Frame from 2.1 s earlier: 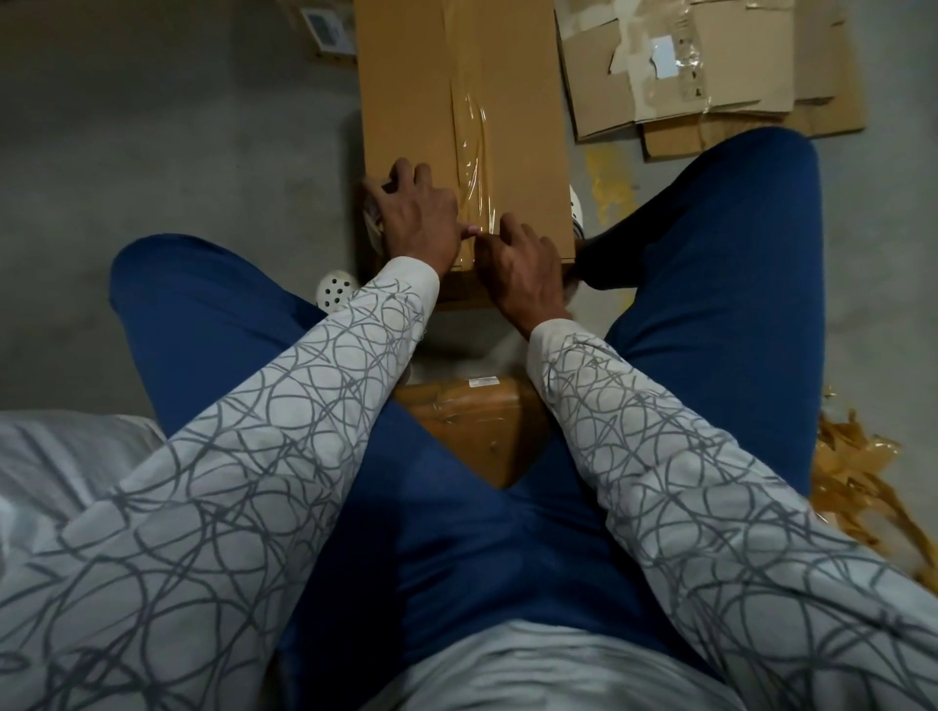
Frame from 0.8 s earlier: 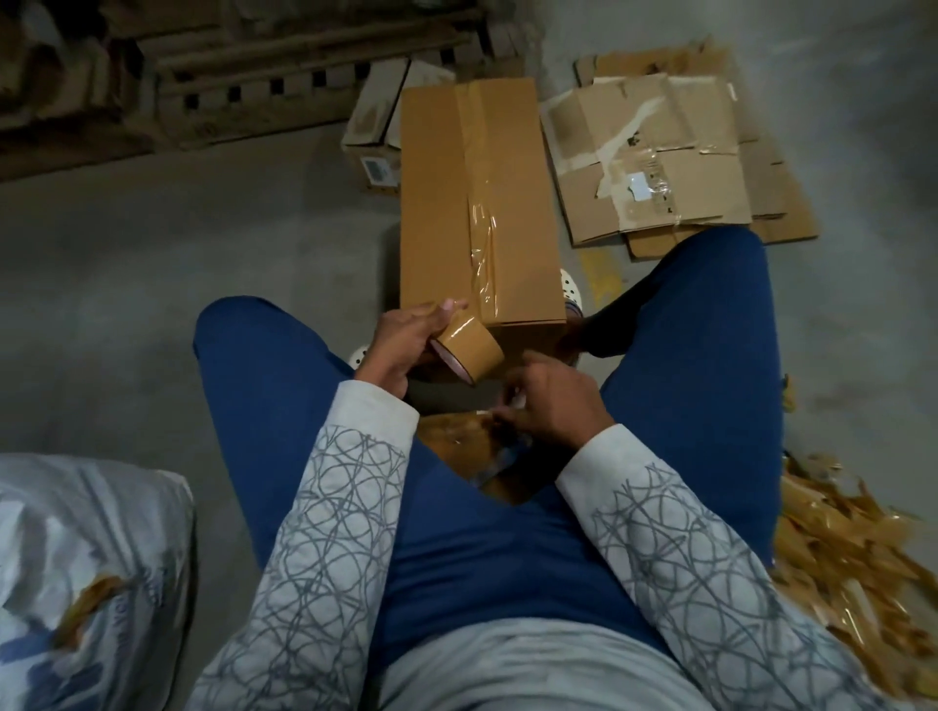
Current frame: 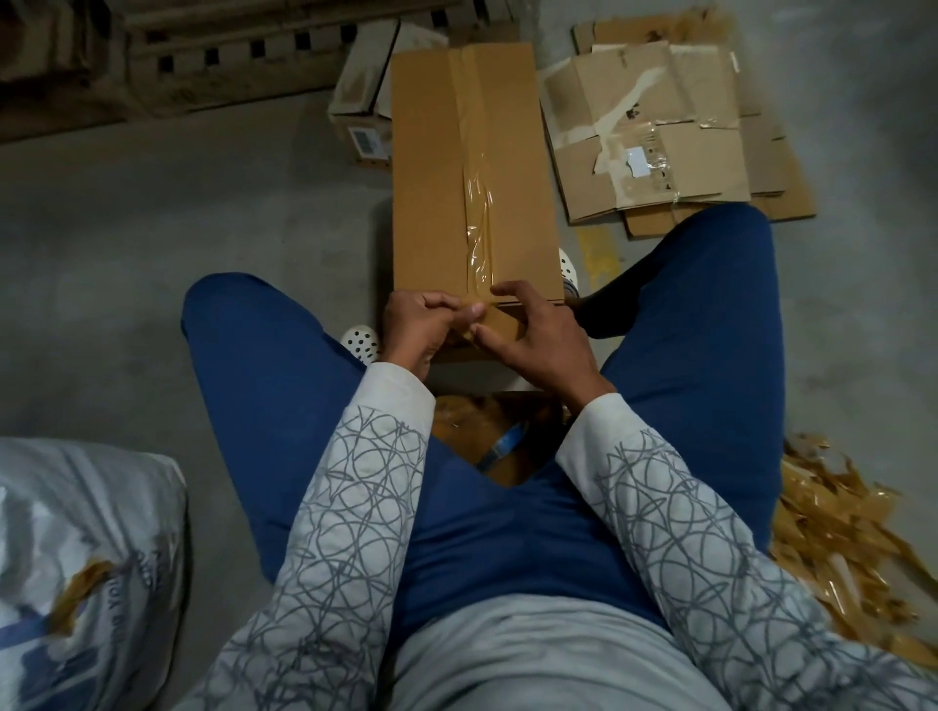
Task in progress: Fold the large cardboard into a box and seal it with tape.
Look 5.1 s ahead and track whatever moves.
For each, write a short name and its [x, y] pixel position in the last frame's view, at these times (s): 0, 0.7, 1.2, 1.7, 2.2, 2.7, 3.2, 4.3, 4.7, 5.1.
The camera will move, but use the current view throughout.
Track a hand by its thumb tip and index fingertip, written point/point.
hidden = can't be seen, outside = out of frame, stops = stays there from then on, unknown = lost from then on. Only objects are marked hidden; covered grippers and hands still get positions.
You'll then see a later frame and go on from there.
roll of brown packing tape: [495, 325] [495, 337] [567, 306] [564, 310] [559, 310] [579, 308] [579, 304] [573, 303] [581, 313] [588, 287]
left hand: [481, 310]/[468, 307] [456, 323]/[445, 322] [408, 300]/[400, 297] [428, 315]/[413, 334] [408, 313]/[396, 314] [395, 306]/[383, 308] [400, 296]/[395, 296] [397, 298]/[362, 306] [395, 298]/[388, 315] [401, 302]/[393, 315]
right hand: [474, 325]/[495, 287] [473, 334]/[479, 303] [524, 296]/[538, 293] [521, 308]/[543, 301] [504, 308]/[528, 300] [521, 300]/[551, 298] [521, 291]/[571, 284] [521, 297]/[558, 279] [531, 284]/[566, 282] [538, 293]/[553, 265]

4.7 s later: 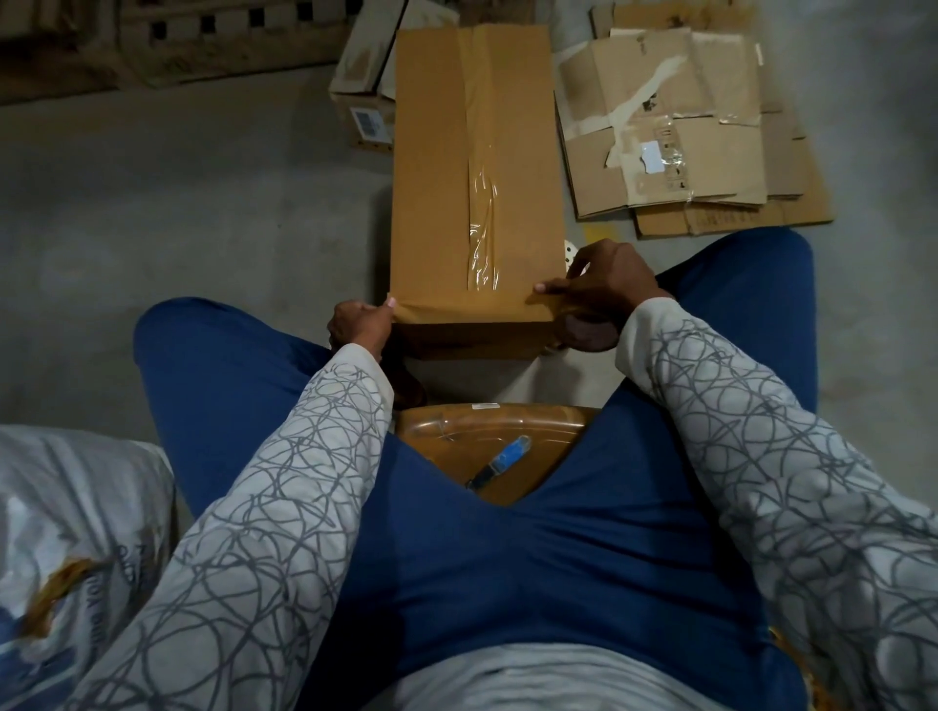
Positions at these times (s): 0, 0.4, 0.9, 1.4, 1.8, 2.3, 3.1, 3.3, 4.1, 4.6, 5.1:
roll of brown packing tape: [588, 323] [597, 297] [597, 304] [607, 306] [604, 306] [602, 307] [624, 300] [621, 300] [592, 313] [579, 326] [584, 308]
blue-handled cutter blade: [498, 463] [498, 463] [498, 463] [498, 463] [498, 463] [498, 463] [498, 463] [498, 463] [498, 463] [498, 463] [479, 433]
left hand: [392, 297]/[384, 315] [398, 301]/[390, 314] [395, 304]/[386, 312] [394, 306]/[389, 315] [395, 302]/[392, 311] [394, 300]/[391, 309] [397, 298]/[394, 309] [397, 299]/[392, 308] [393, 300]/[389, 315] [490, 343]/[481, 337] [510, 415]/[496, 398]
right hand: [536, 291]/[573, 289] [544, 301]/[561, 270] [543, 294]/[578, 256] [555, 293]/[586, 275] [562, 289]/[587, 277] [556, 292]/[584, 282] [565, 275]/[589, 268] [565, 277]/[589, 268] [552, 294]/[575, 288] [537, 337]/[540, 316] [505, 428]/[505, 396]

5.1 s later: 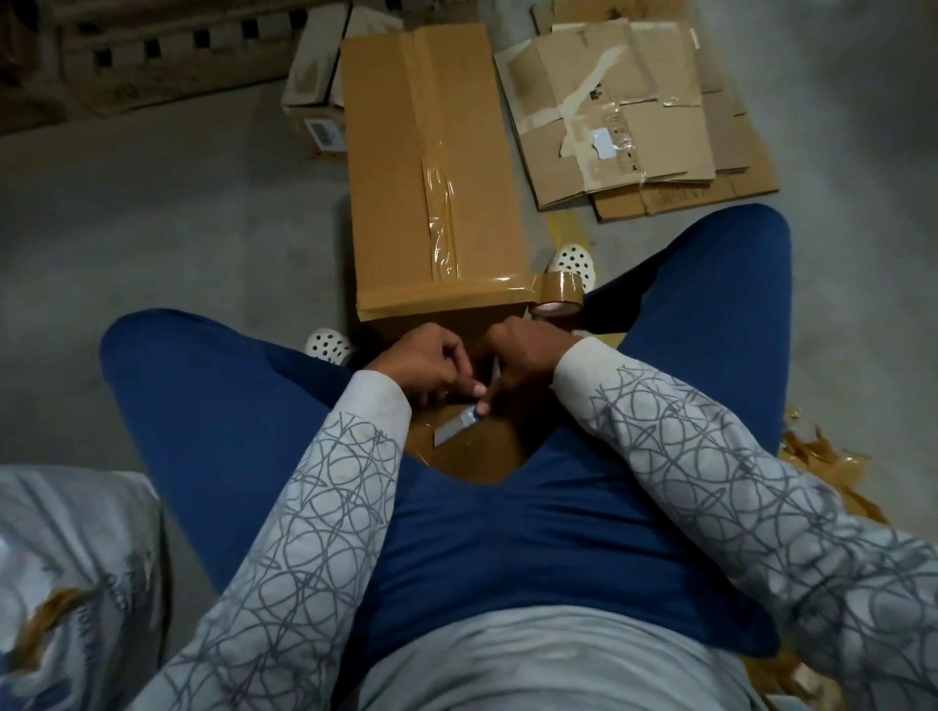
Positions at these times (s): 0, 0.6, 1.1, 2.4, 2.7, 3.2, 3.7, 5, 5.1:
roll of brown packing tape: [557, 293] [557, 293] [557, 293] [557, 293] [557, 293] [557, 293] [557, 293] [532, 282] [530, 281]
blue-handled cutter blade: [460, 422] [467, 383] [467, 383] [467, 383] [467, 383] [469, 382] hidden [550, 241] [553, 244]
left hand: [482, 395]/[467, 380] [442, 311]/[444, 304] [462, 362]/[445, 322] [447, 383]/[435, 347] [437, 405]/[438, 358] [439, 417]/[436, 368] [431, 373]/[412, 337] unknown
right hand: [478, 408]/[477, 378] [510, 307]/[518, 305] [482, 345]/[486, 331] [467, 356]/[467, 343] [464, 373]/[469, 361] [465, 379]/[470, 368] [446, 351]/[450, 347] [564, 238]/[570, 251] [566, 242]/[574, 256]

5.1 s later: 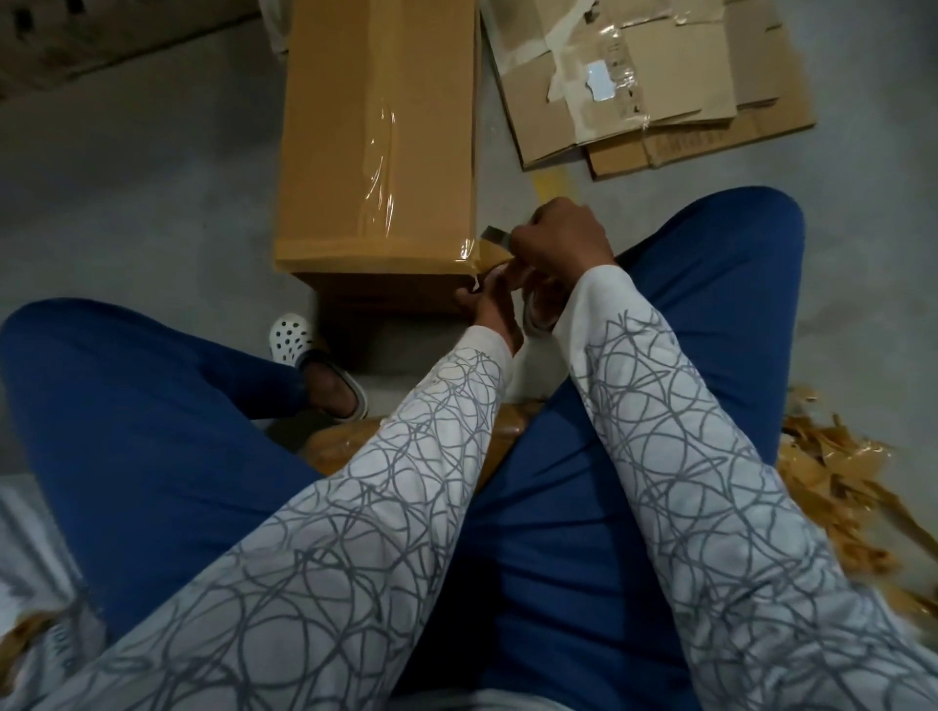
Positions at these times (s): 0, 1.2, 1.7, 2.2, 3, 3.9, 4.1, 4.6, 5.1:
roll of brown packing tape: [498, 264] [521, 275] [528, 275] [534, 274] [538, 245] [578, 229] [553, 231] [494, 294] [467, 309]
blue-handled cutter blade: [500, 237] hidden hidden hidden [518, 185] [552, 158] [529, 151] [449, 229] [427, 266]
left hand: [526, 272]/[496, 288] [507, 265]/[517, 273] unknown
right hand: [516, 234]/[526, 250] [507, 236]/[522, 242] [509, 230]/[523, 229] [502, 237]/[520, 229] [546, 174]/[551, 187] [585, 152]/[581, 164] [570, 147]/[568, 157] [483, 224]/[486, 229] [451, 264]/[450, 256]

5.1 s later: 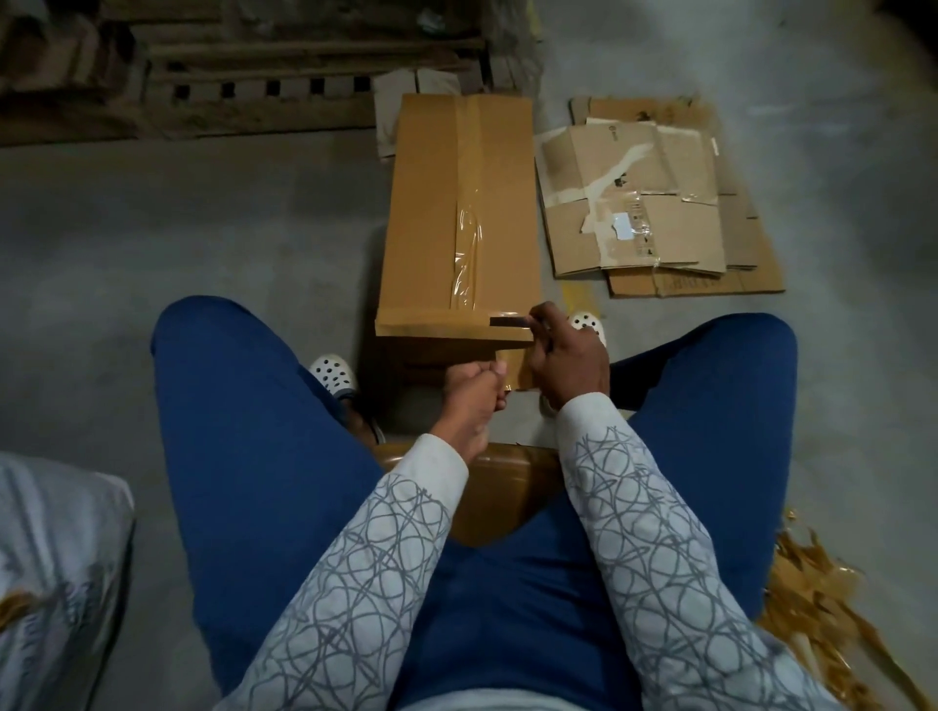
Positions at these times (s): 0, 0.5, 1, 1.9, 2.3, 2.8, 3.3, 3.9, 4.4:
roll of brown packing tape: [525, 367] [501, 365] [375, 271] [336, 346] [378, 353] [372, 343] [389, 365] [349, 334] [373, 356]
blue-handled cutter blade: [514, 321] [496, 302] [496, 275] stops
left hand: [500, 368]/[510, 372] [491, 345]/[483, 343] [362, 269]/[349, 257] [337, 329]/[350, 309] [390, 327]/[381, 320] [418, 329]/[399, 316] [408, 334]/[414, 321] [355, 324]/[354, 319] [384, 311]/[369, 326]
right hand: [534, 323]/[533, 318] [522, 303]/[519, 308] [514, 275]/[511, 278] [471, 321]/[473, 313] [465, 324]/[469, 323] [437, 330]/[437, 317] [456, 334]/[455, 327] [573, 328]/[578, 322] [530, 327]/[541, 320]

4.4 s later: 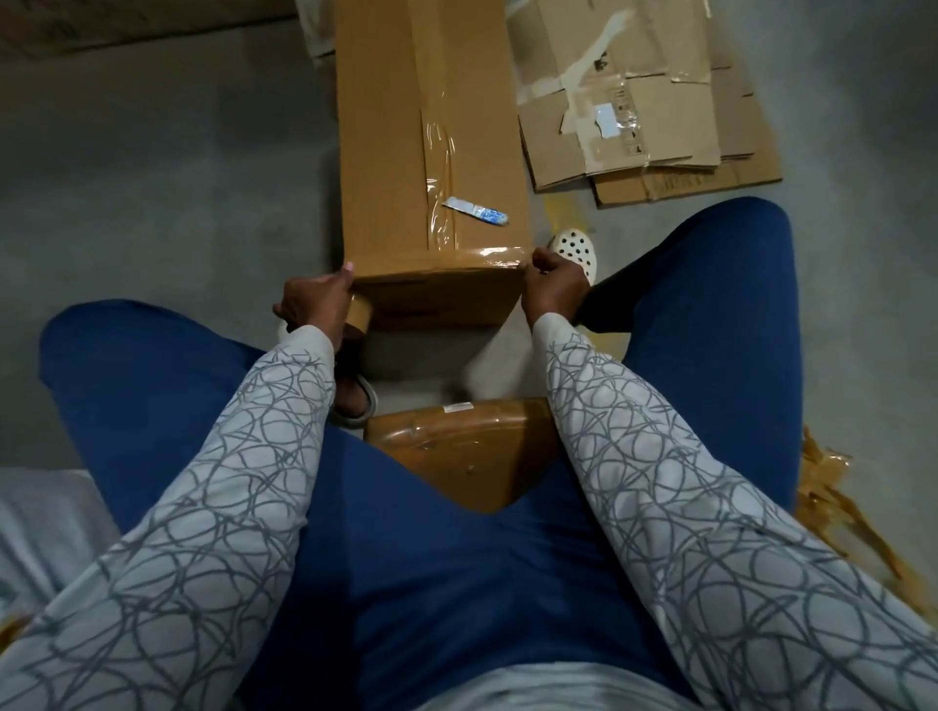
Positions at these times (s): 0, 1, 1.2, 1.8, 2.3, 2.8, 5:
large brown cardboard box: [429, 135] [429, 135] [429, 135] [435, 126] [398, 153] [394, 154] [417, 155]
roll of brown packing tape: [349, 315] [351, 346] [386, 330] [377, 336] [387, 350] hidden [192, 253]
blue-handled cutter blade: [476, 211] [476, 211] [475, 212] [538, 197] [435, 269] [329, 259] [584, 151]
left hand: [352, 262]/[337, 280] [342, 290]/[342, 274] [358, 292]/[358, 287] [368, 296]/[366, 295] [378, 305]/[376, 308] [340, 290]/[295, 264] [277, 239]/[259, 223]
right hand: [523, 260]/[534, 250] [474, 265]/[479, 241] [492, 230]/[507, 203] [527, 212]/[535, 223] [434, 285]/[446, 286] [350, 277]/[349, 273] [577, 159]/[606, 177]

